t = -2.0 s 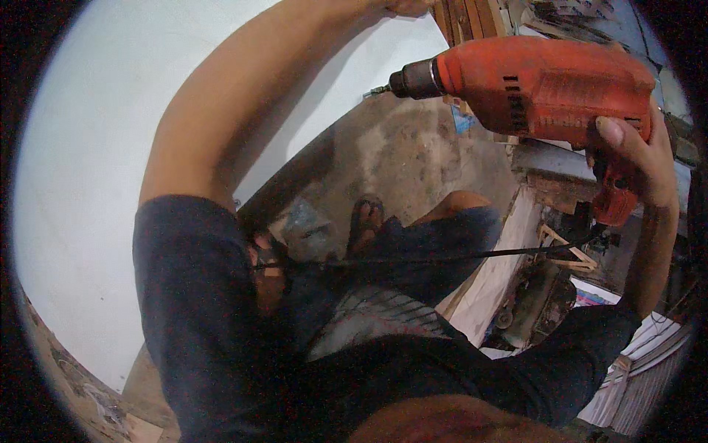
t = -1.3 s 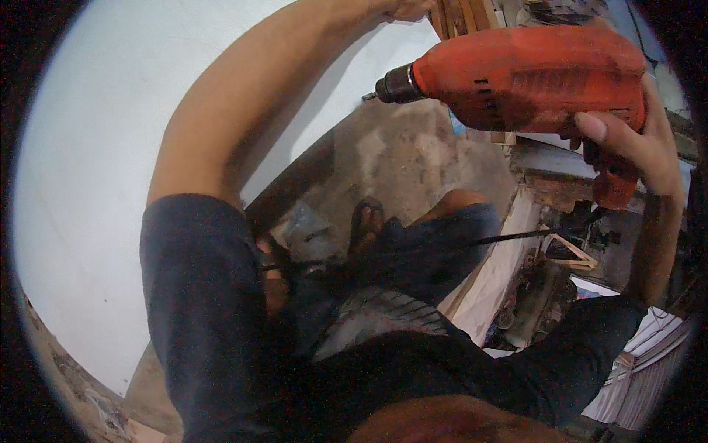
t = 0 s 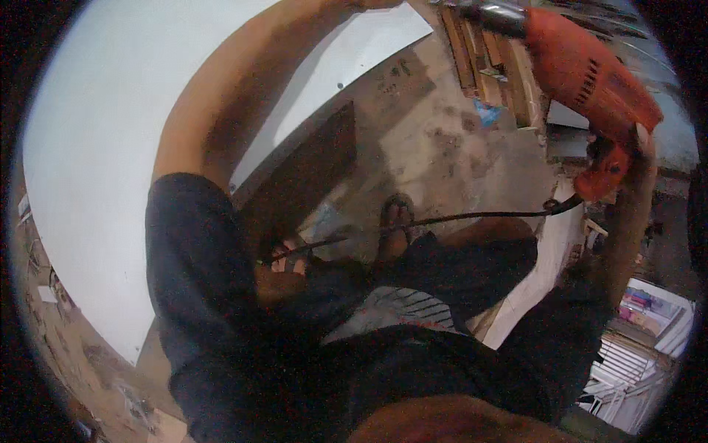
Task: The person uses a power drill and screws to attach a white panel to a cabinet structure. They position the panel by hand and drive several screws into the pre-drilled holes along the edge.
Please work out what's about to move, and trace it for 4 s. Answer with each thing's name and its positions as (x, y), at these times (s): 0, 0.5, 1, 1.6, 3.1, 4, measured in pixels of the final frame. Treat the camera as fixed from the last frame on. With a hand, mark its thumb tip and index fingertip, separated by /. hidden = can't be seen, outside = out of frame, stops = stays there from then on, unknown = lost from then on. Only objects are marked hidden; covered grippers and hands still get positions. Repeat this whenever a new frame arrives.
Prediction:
orange corded power drill: (586, 83) (450, 155) (421, 168) (442, 157) stops
large white panel: (105, 122) (105, 122) (105, 122) (105, 122) (200, 5) (206, 11)
left hand: outside (411, 2)/outside (400, 33)/(419, 1) outside outside outside
right hand: (637, 124)/(605, 102) (465, 163)/(450, 159) (434, 176)/(421, 176) (458, 86)/(452, 82) (398, 35)/(396, 27) (410, 33)/(418, 16)

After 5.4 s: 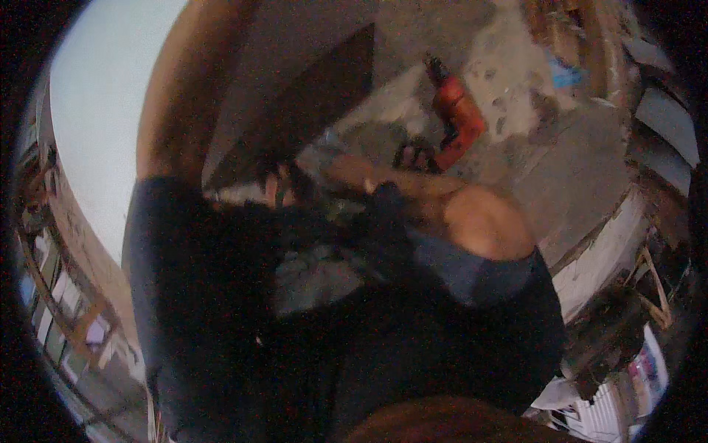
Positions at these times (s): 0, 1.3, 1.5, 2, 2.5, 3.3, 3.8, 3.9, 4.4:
orange corded power drill: (458, 113) (458, 113) (458, 113) (458, 113) (458, 113) (453, 108) (465, 100) (461, 100) (543, 83)
small dark screw: hidden hidden hidden (408, 52) (415, 51) (410, 58) (412, 49) (411, 52) outside
right hand: (333, 188)/(329, 183) (439, 49)/(436, 40) (436, 47)/(431, 40) (411, 51)/(412, 51) (413, 53)/(414, 51) (464, 121)/(479, 115) (478, 153)/(487, 129) (488, 150)/(497, 126) (570, 139)/(580, 110)

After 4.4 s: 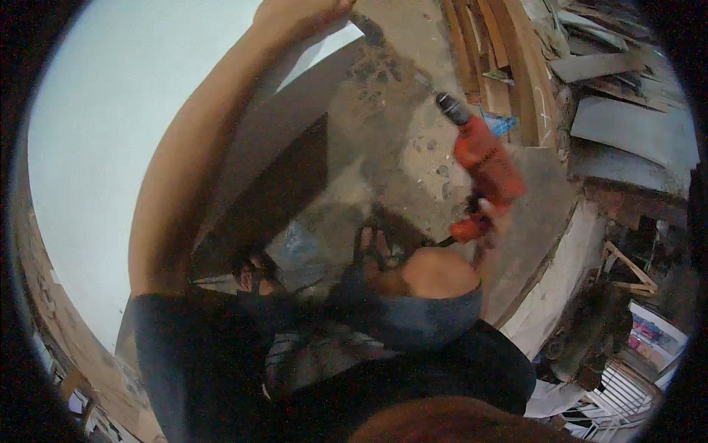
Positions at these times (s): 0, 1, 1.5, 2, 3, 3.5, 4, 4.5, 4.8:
orange corded power drill: (487, 166) (527, 3) outside outside outside outside outside outside outside
small dark screw: (420, 78) (344, 32) (326, 46) (315, 51) (313, 55) (305, 50) (268, 45) (271, 50) (280, 48)
left hand: outside/(328, 2) (347, 14)/(335, 13) (349, 10)/(338, 16) (352, 7)/(340, 16) (349, 8)/(339, 15) (355, 3)/(344, 13) (356, 4)/(348, 9) (358, 2)/(347, 10) (362, 7)/(354, 10)
right hand: (513, 202)/(522, 171) (630, 118)/(620, 40) (606, 67)/outside (602, 60)/outside (572, 22)/outside outside unknown

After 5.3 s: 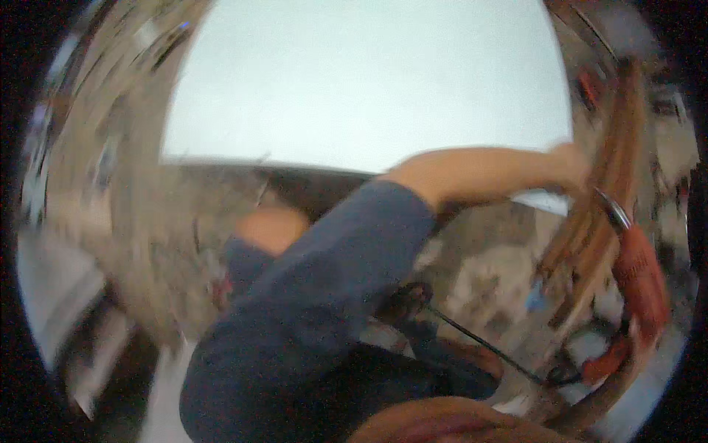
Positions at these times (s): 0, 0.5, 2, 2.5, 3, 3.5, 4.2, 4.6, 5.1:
orange corded power drill: (639, 282) hidden (637, 330) (598, 296) (508, 233) (493, 235) (504, 241) stops
large white panel: (371, 78) (371, 78) (371, 78) (371, 78) (371, 78) (371, 78) (371, 78) (392, 26) (369, 27)
left hand: (553, 170)/(550, 159) (137, 102)/(134, 78) (42, 148)/(47, 131) (218, 39)/(207, 11) (381, 280)/(387, 247) (139, 68)/(131, 58) (156, 51)/(142, 52) (152, 53)/(139, 52) (145, 63)/(132, 62)
right hand: (591, 259)/(608, 220) (538, 231)/(554, 195) (555, 272)/(566, 251) (529, 307)/(533, 300) (493, 285)/(494, 280) (496, 248)/(494, 241) (532, 227)/(545, 212) (540, 199)/(542, 183) (541, 198)/(540, 184)

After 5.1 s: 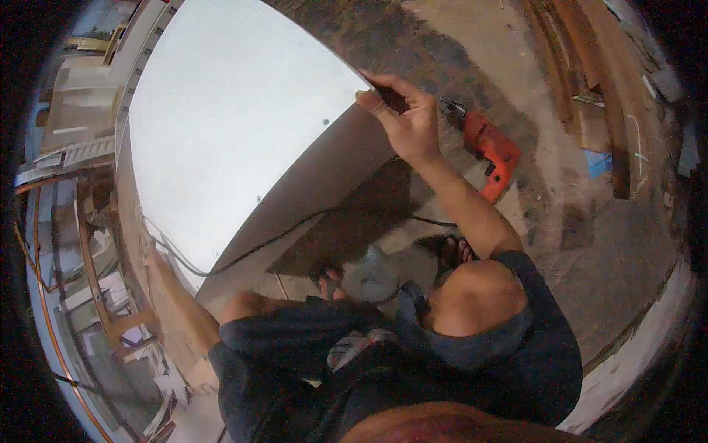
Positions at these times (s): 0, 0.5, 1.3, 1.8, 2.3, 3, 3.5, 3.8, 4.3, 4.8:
large white panel: (227, 122) (235, 117) (213, 109) (197, 82) (197, 82) (194, 84) (196, 80) (200, 83) (200, 84) (218, 100)
left hand: (154, 257)/(150, 259) (158, 268)/(155, 265) (179, 306)/(178, 295) outside/(204, 4) outside/(198, 11) outside/(201, 4) (156, 64)/(144, 86) (137, 114)/(132, 132) (144, 119)/(142, 134) (139, 139)/(138, 155)
right hand: (359, 97)/(362, 80) (354, 92)/(352, 71) (325, 79)/(366, 44) outside outside outside outside outside outside outside

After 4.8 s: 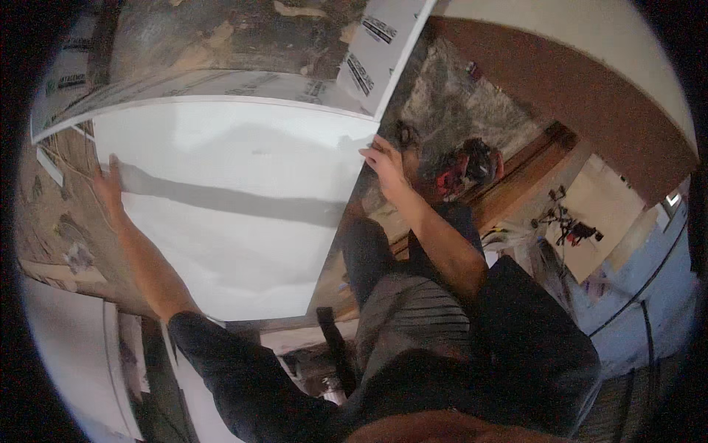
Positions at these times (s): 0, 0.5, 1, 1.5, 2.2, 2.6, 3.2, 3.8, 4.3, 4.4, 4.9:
large white panel: (238, 199) (239, 199) (244, 193) (242, 204) (281, 230) (277, 234) (261, 249) (267, 258) (264, 260) (268, 258) (251, 238)
left hand: (112, 157)/(98, 160) (119, 175)/(112, 183) (110, 177)/(101, 184) (290, 261)/(281, 279) (312, 274)/(307, 269) (300, 284)/(301, 273) (303, 301)/(295, 302) (303, 302)/(299, 303) (303, 306)/(295, 312) (307, 303)/(299, 311) (302, 300)/(291, 300)
right hand: (365, 152)/(370, 138) (366, 167)/(370, 157) (369, 170)/(370, 157) (368, 179)/(366, 156) (398, 210)/(397, 193) (338, 258)/(335, 249) (309, 275)/(311, 266) (310, 280)/(308, 272) (327, 243)/(327, 234) (328, 238)/(327, 227) (335, 214)/(335, 207)

